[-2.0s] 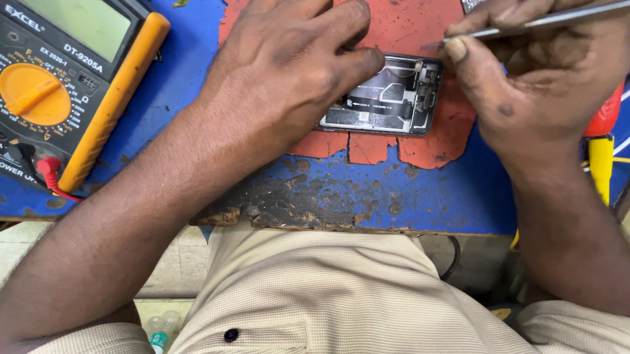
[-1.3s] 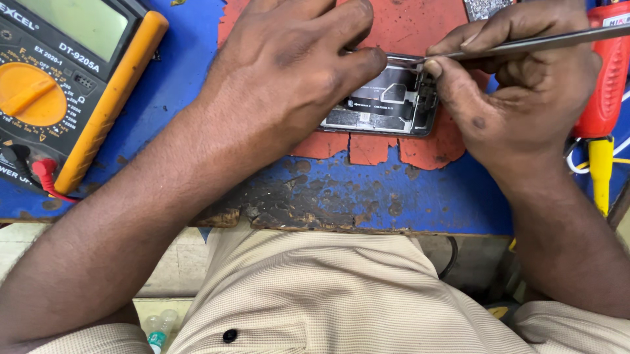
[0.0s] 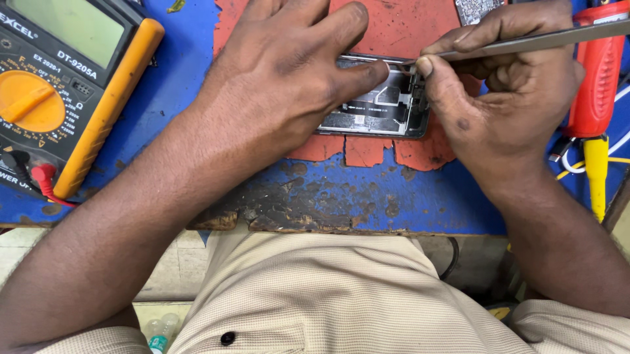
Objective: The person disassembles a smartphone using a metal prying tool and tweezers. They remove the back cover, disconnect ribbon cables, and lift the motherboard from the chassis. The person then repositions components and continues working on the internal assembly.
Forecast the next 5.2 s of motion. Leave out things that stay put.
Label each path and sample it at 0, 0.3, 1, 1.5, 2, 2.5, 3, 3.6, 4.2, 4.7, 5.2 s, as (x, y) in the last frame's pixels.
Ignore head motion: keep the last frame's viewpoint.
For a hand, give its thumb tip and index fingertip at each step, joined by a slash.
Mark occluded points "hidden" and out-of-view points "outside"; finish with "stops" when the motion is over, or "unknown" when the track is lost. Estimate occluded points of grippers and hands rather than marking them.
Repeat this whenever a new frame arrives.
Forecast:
opened smartphone chassis: (354, 96) (355, 96) (353, 97) (354, 96) (352, 97) (353, 96) (354, 97) (352, 96) (353, 98) (338, 98) (336, 97)
long metal tweezers: (522, 44) (523, 44) (525, 48) (529, 48) (531, 56) (535, 57) (537, 52) (530, 73) (433, 65) (410, 58) (384, 60)
left hand: (340, 87)/(370, 71) (345, 90)/(369, 72) (346, 90)/(370, 72) (346, 87)/(375, 66) (344, 91)/(376, 68) (347, 85)/(376, 64) (347, 83)/(376, 66) (347, 85)/(375, 66) (349, 84)/(378, 67) (328, 71)/(322, 60) (304, 64)/(307, 53)
right hand: (437, 64)/(479, 45) (439, 65)/(483, 46) (441, 66)/(485, 48) (440, 66)/(484, 48) (444, 67)/(486, 51) (448, 64)/(489, 54) (459, 70)/(512, 51) (444, 74)/(478, 66) (428, 71)/(423, 52) (402, 67)/(403, 54) (389, 65)/(410, 61)

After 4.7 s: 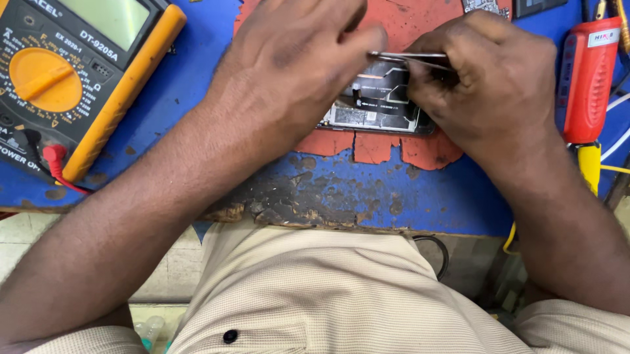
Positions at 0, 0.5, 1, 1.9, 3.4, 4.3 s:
long metal tweezers: (428, 59) (402, 60) (397, 56) (386, 52) (380, 49) (389, 48)
left hand: (352, 65)/(348, 54) (329, 57)/(333, 46) (330, 57)/(341, 32) (315, 71)/(340, 27) (320, 75)/(341, 19) (321, 54)/(326, 38)
right hand: (419, 67)/(423, 54) (406, 66)/(428, 62) (392, 67)/(428, 62) (373, 68)/(416, 57) (361, 69)/(407, 52) (373, 66)/(401, 47)

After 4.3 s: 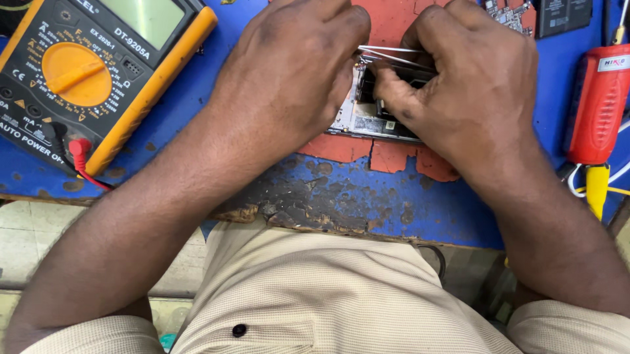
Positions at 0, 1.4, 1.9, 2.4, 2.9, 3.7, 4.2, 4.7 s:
opened smartphone chassis: (372, 96) (381, 97) (385, 94) (387, 95) (386, 96) (389, 99) stops
long metal tweezers: (408, 57) hidden (534, 45) (503, 39) (503, 39) (516, 41) (537, 45) (554, 46)
left hand: (341, 60)/(349, 44) (342, 72)/(352, 29) (344, 134)/(384, 29) (346, 146)/(382, 13) (339, 140)/(359, 53) (332, 141)/(371, 47) (337, 136)/(372, 46) (337, 141)/(371, 50)
right hand: (390, 74)/(421, 57) (486, 14)/(481, 27) (475, 61)/(487, 55) (422, 57)/(434, 47) (419, 55)/(433, 47) (429, 58)/(442, 49) (454, 64)/(471, 64) (483, 76)/(493, 67)

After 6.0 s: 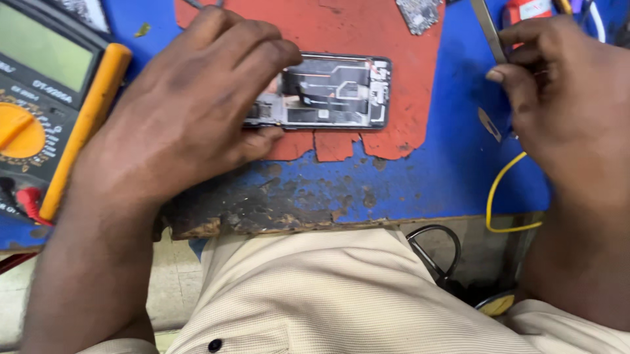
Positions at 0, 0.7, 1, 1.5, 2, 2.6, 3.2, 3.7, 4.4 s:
opened smartphone chassis: (313, 90) (311, 101) (305, 89) (305, 89) (301, 85) (364, 21) (374, 65) (378, 63) (389, 74)
long metal tweezers: (487, 28) (490, 47) stops
small curved scalpel blade: (489, 124) (482, 151) (477, 152) (467, 154) (387, 144) (384, 145) (381, 145) (358, 141) hidden
left hand: (267, 141)/(291, 58) (221, 105)/(300, 30) (241, 118)/outside (240, 126)/(202, 42) (250, 127)/(200, 32) (345, 106)/(323, 25) (310, 137)/(332, 98) (317, 147)/(338, 104) (325, 162)/(356, 118)
right hand: (495, 69)/(514, 44) (480, 161)/(497, 146) (475, 167)/(489, 140) (468, 176)/(475, 147) (388, 146)/(395, 145) (380, 153)/(388, 151) (391, 150)/(387, 133) (360, 153)/(361, 136) (358, 156)/(356, 138)

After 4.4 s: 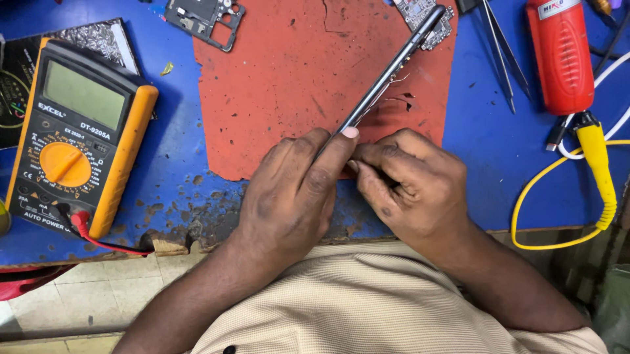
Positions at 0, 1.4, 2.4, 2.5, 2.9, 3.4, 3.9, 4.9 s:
opened smartphone chassis: (384, 84) (386, 85) (390, 87) (389, 85) (357, 78) (320, 105) (320, 98) (316, 135)
long metal tweezers: (504, 51) (504, 51) (504, 51) (504, 51) (504, 51) (504, 51) (501, 53) (502, 70)
small curved scalpel blade: hidden hidden hidden hidden (398, 160) (430, 167) (437, 161) (437, 161)
left hand: (328, 172)/(347, 131) (328, 173)/(346, 133) (334, 176)/(352, 136) (331, 173)/(350, 132) (324, 161)/(309, 97) (334, 201)/(315, 147) (298, 135)/(380, 76) (336, 187)/(343, 93)
right hand: (362, 165)/(358, 148) (364, 168)/(361, 151) (351, 173)/(350, 151) (357, 168)/(359, 153) (416, 166)/(406, 153) (447, 175)/(456, 161) (526, 86)/(536, 43) (420, 78)/(451, 62)

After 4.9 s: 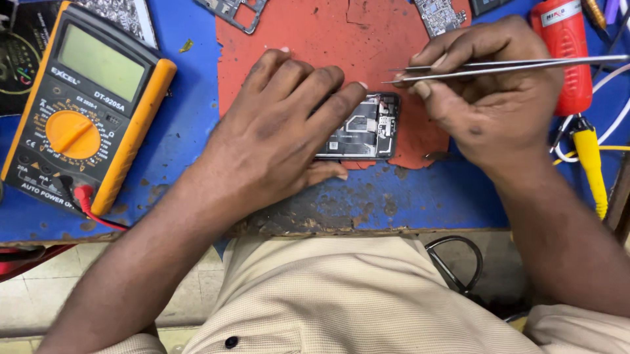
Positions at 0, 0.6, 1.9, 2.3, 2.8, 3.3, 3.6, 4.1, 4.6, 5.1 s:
long metal tweezers: (512, 68) (483, 86) (481, 102) (484, 112) (486, 110) (415, 136) (405, 137) (438, 135) (517, 68) (495, 67)
left hand: (342, 178)/(358, 85) (350, 174)/(354, 93) (343, 177)/(354, 109) (351, 121)/(361, 98) (361, 114)/(363, 99) (364, 113)/(368, 93) (363, 115)/(364, 97) (356, 114)/(357, 105) (353, 113)/(361, 97) (351, 118)/(365, 98)
right hand: (429, 76)/(458, 62) (421, 100)/(436, 87) (415, 109)/(430, 97) (410, 110)/(432, 102) (411, 111)/(433, 103) (388, 116)/(402, 100) (383, 107)/(393, 107) (413, 94)/(424, 98) (486, 81)/(498, 73) (483, 83)/(503, 71)

